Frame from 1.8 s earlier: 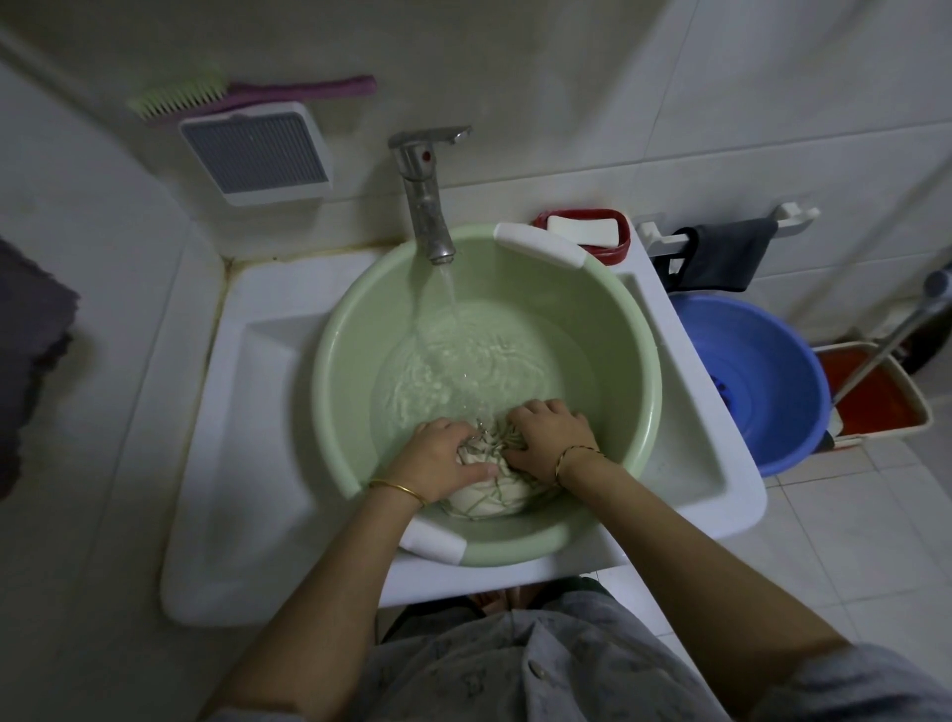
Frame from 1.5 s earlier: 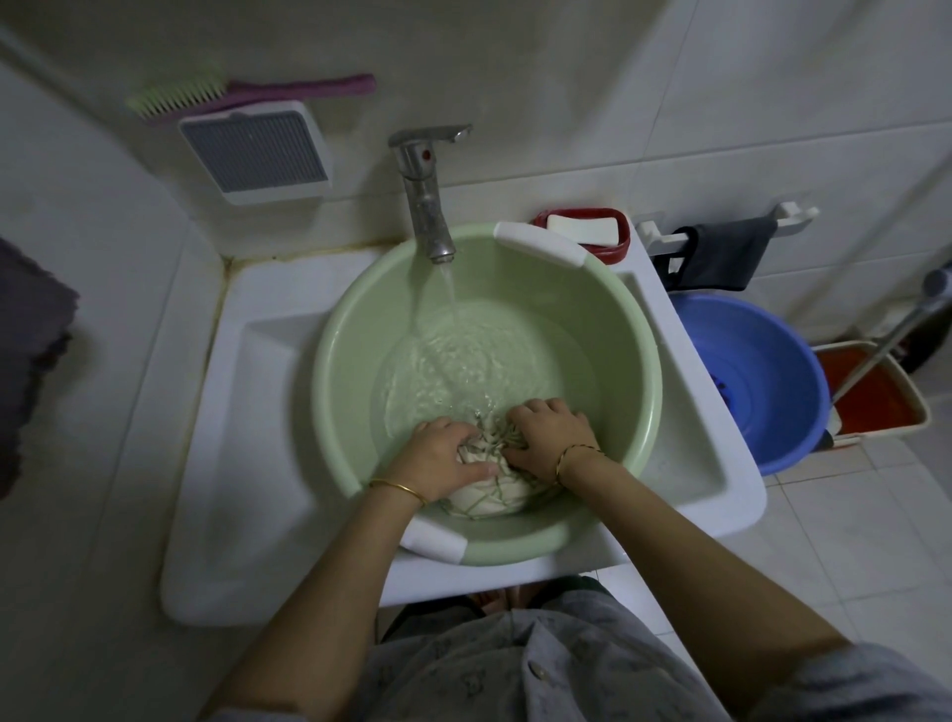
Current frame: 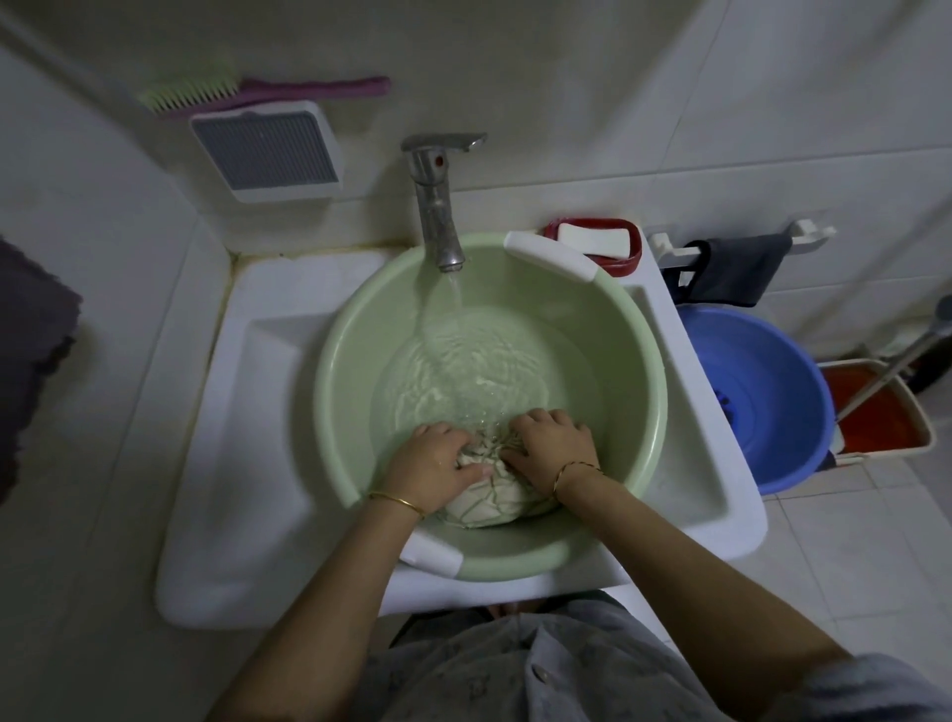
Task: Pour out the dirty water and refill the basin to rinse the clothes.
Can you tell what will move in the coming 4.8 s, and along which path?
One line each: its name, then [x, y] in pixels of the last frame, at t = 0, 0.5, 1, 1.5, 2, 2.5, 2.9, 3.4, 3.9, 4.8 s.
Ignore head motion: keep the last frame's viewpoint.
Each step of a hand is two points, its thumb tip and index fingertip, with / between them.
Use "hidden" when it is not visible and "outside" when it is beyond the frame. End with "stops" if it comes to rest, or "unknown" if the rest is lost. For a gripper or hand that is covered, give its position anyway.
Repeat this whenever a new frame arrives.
cream garment with green print: [492, 482] [488, 484] [497, 478] [487, 480] [490, 440] [483, 443] [477, 415] [500, 405] [493, 406] [473, 396]
left hand: [491, 467]/[475, 438] [449, 371]/[451, 359] [498, 230]/[478, 156] [486, 368]/[483, 369] [445, 388]/[436, 392] [472, 429]/[451, 393] [426, 345]/[477, 371] [454, 353]/[442, 369] [464, 435]/[464, 386] [440, 390]/[418, 360]
right hand: [501, 446]/[512, 423] [503, 436]/[508, 401] [512, 404]/[512, 382] [507, 486]/[496, 432] [506, 365]/[526, 375] [498, 404]/[492, 348] [462, 359]/[492, 397] [502, 348]/[525, 330] [507, 405]/[500, 387] [486, 433]/[488, 417]

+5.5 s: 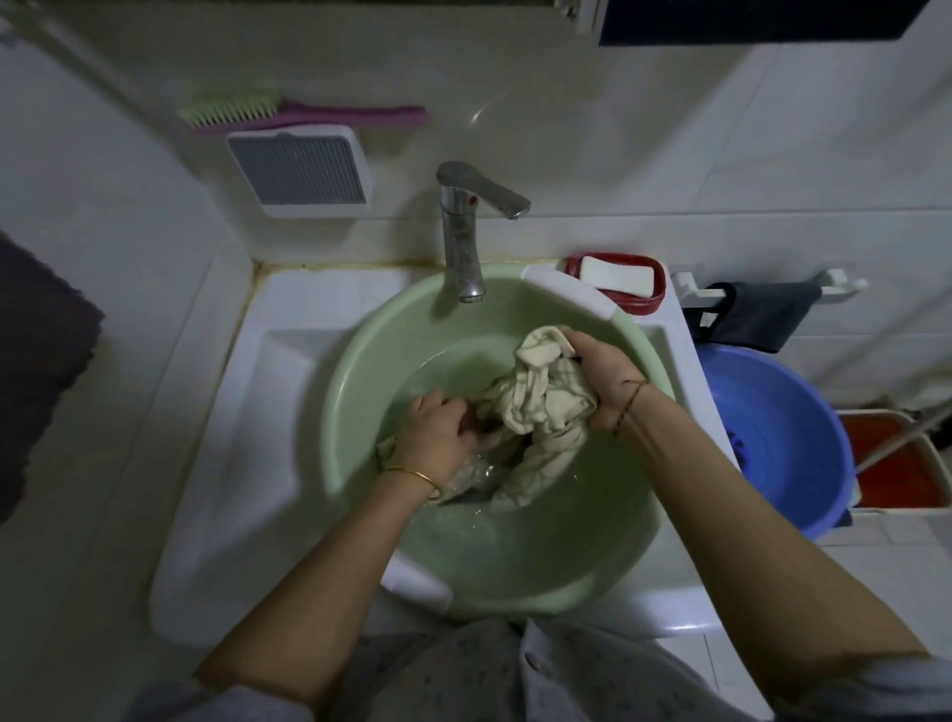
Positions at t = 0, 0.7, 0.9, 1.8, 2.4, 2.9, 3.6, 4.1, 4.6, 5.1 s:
cream garment with green print: [524, 417] [480, 430] [487, 415] [477, 410] [505, 437] [496, 443] [466, 406] [509, 460] [502, 476] [515, 465]
left hand: [478, 429]/[463, 407] [473, 402]/[474, 383] [473, 488]/[467, 437] [454, 338]/[462, 329] [448, 399]/[430, 384] [488, 423]/[488, 413] [481, 353]/[466, 337] [494, 362]/[498, 348] [497, 490]/[454, 503] [495, 510]/[471, 492]
right hand: [550, 329]/[526, 357] [496, 423]/[509, 405] [509, 481]/[501, 432] [504, 405]/[517, 408] [515, 367]/[529, 358] [517, 419]/[524, 419] [508, 406]/[495, 366] [520, 470]/[534, 467] [502, 405]/[466, 377] [517, 398]/[525, 391]

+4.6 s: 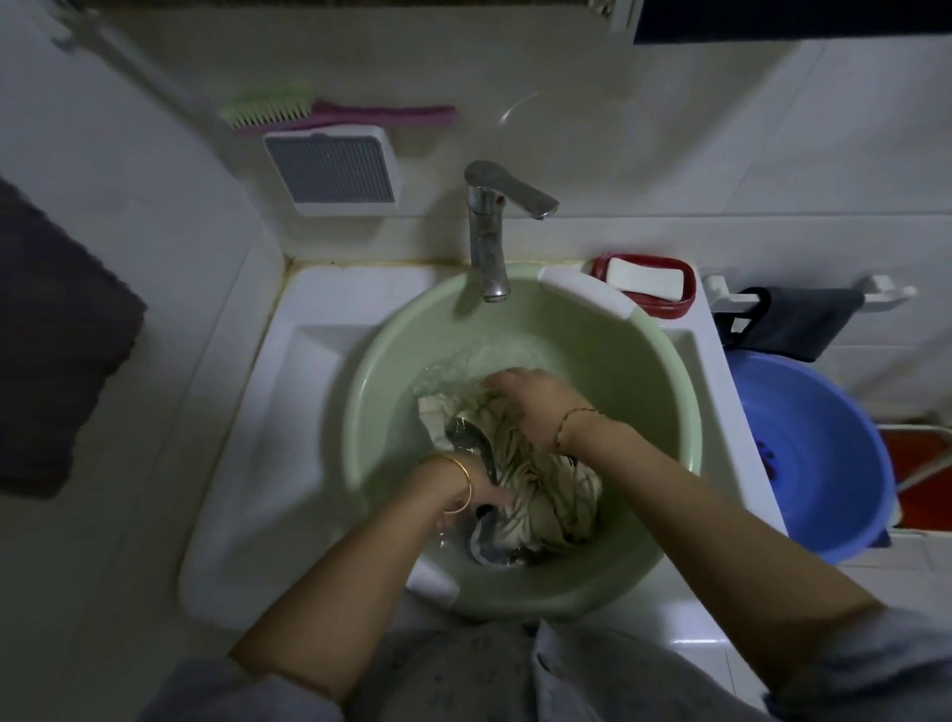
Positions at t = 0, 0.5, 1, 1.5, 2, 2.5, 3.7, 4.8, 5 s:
cream garment with green print: [521, 476] [534, 467] [526, 432] [514, 409] [534, 343] [511, 441] [509, 448] [509, 461] [511, 471]
left hand: [515, 490]/[472, 501] [512, 510]/[489, 491] [462, 372]/[466, 377] [452, 369]/[447, 371] [499, 228]/[508, 198] [472, 401]/[464, 350] [482, 367]/[480, 376] [496, 376]/[483, 369] [482, 421]/[476, 379]
right hand: [523, 405]/[488, 377] [539, 399]/[547, 392] [561, 416]/[569, 369] [562, 334]/[551, 338] [622, 205]/[573, 214] [542, 413]/[565, 352] [521, 364]/[538, 353] [515, 374]/[533, 345] [490, 424]/[498, 371]

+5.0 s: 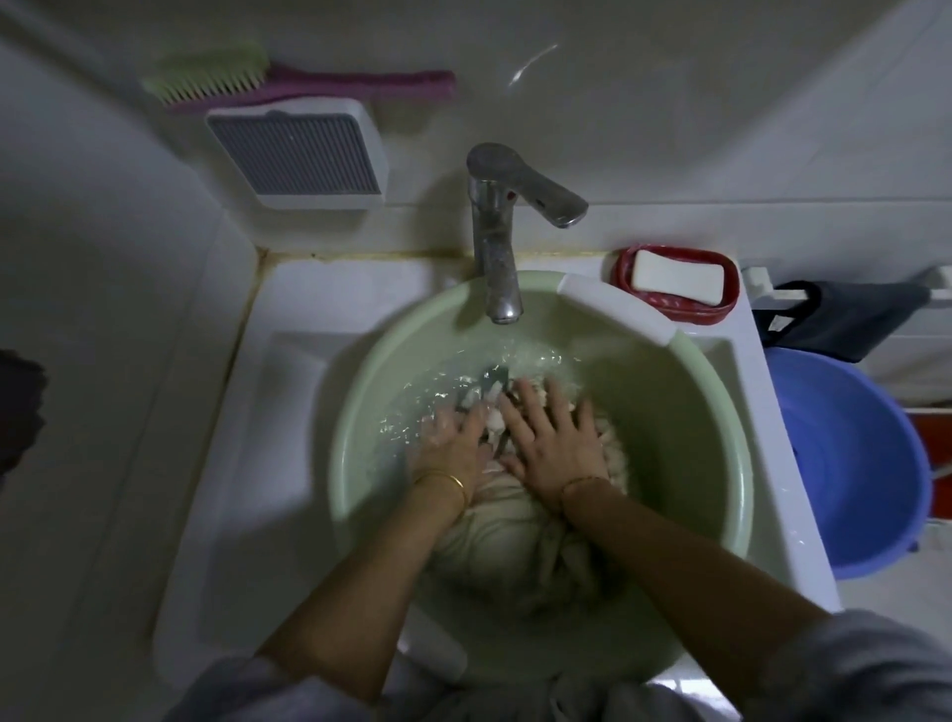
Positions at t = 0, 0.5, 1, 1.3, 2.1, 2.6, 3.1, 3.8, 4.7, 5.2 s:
cream garment with green print: [521, 499] [520, 478] [496, 463] [499, 477] [478, 446] [506, 465] [511, 476] [511, 477] [485, 491] [501, 483]
left hand: [487, 441]/[480, 391] [480, 457]/[476, 420] [476, 386]/[501, 398] [470, 393]/[456, 411] [442, 382]/[492, 392] [508, 426]/[511, 449] [496, 465]/[479, 417] [498, 392]/[520, 411] [451, 427]/[419, 408] [481, 453]/[468, 395]
right hand: [497, 446]/[506, 385] [543, 452]/[566, 387] [452, 406]/[471, 434] [528, 376]/[551, 372] [474, 439]/[484, 423] [534, 387]/[543, 416] [550, 428]/[533, 383] [535, 353]/[543, 374] [538, 468]/[513, 403] [562, 442]/[546, 383]

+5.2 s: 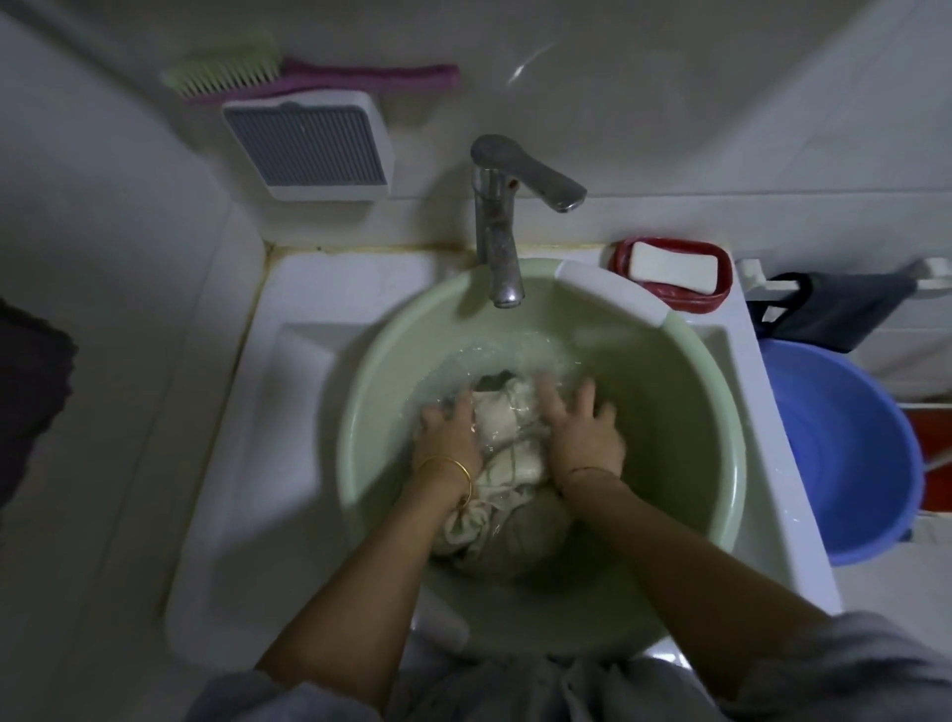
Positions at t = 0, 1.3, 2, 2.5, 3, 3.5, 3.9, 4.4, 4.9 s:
cream garment with green print: [503, 469] [511, 454] [516, 435] [529, 446] [511, 449] [525, 431] [511, 475] [498, 437] [502, 458]
left hand: [483, 441]/[470, 384] [472, 458]/[484, 400] [498, 379]/[524, 400] [513, 442]/[471, 386] [480, 467]/[470, 414] [486, 411]/[468, 399] [475, 361]/[515, 389] [509, 499]/[469, 388] [484, 514]/[458, 440]
right hand: [562, 427]/[546, 371] [564, 428]/[548, 373] [478, 367]/[492, 393] [554, 409]/[548, 367] [543, 420]/[529, 376] [564, 374]/[575, 359] [470, 390]/[475, 406] [521, 446]/[529, 365] [540, 440]/[537, 424]

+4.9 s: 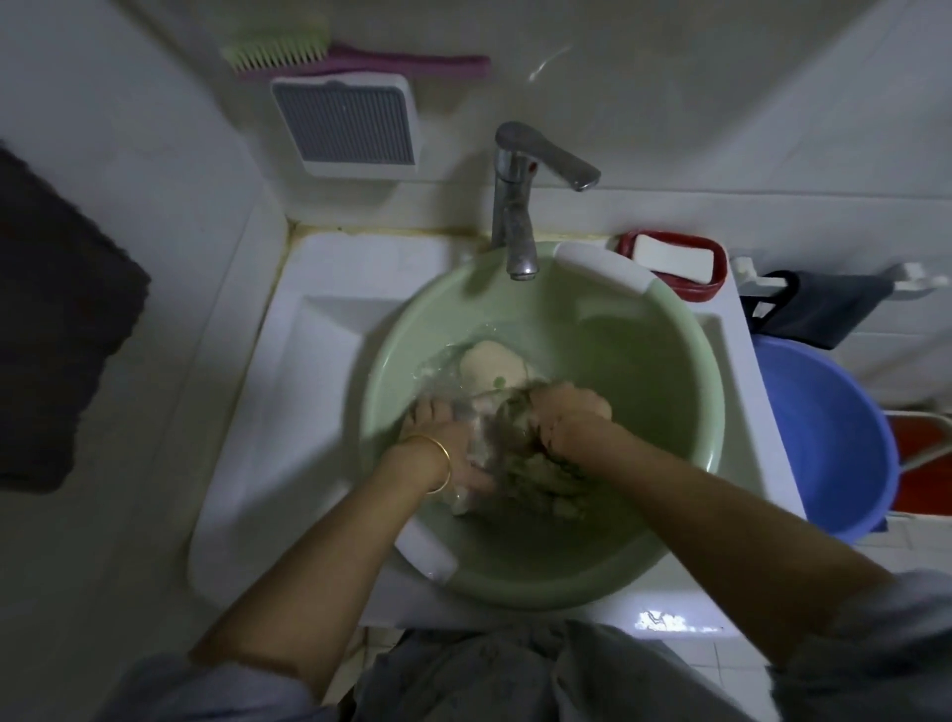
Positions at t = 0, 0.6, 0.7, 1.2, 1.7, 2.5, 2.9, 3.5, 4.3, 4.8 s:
light green plastic basin: [541, 424] [541, 424] [541, 424] [541, 424] [537, 428] [655, 438] [724, 441] [742, 447] [553, 401] [519, 428]
cream garment with green print: [509, 429] [528, 358] [529, 362] [516, 372] [550, 409] [623, 411] [634, 416] [638, 426] [654, 428] [566, 472]
left hand: [491, 479]/[467, 413] [455, 396]/[457, 338] [470, 370]/[451, 321] [494, 328]/[516, 280] [542, 354]/[548, 319] [606, 346]/[650, 319] [636, 327]/[665, 307] [625, 320]/[655, 305] [621, 370]/[675, 340] [586, 399]/[592, 338]
right hand: [546, 411]/[543, 399] [556, 312]/[512, 307] [563, 325]/[535, 317] [628, 358]/[601, 332] [671, 364]/[695, 302] [790, 287]/[817, 228] [759, 286]/[770, 188] [728, 300]/[715, 190] [768, 349]/[788, 316] [692, 379]/[714, 367]

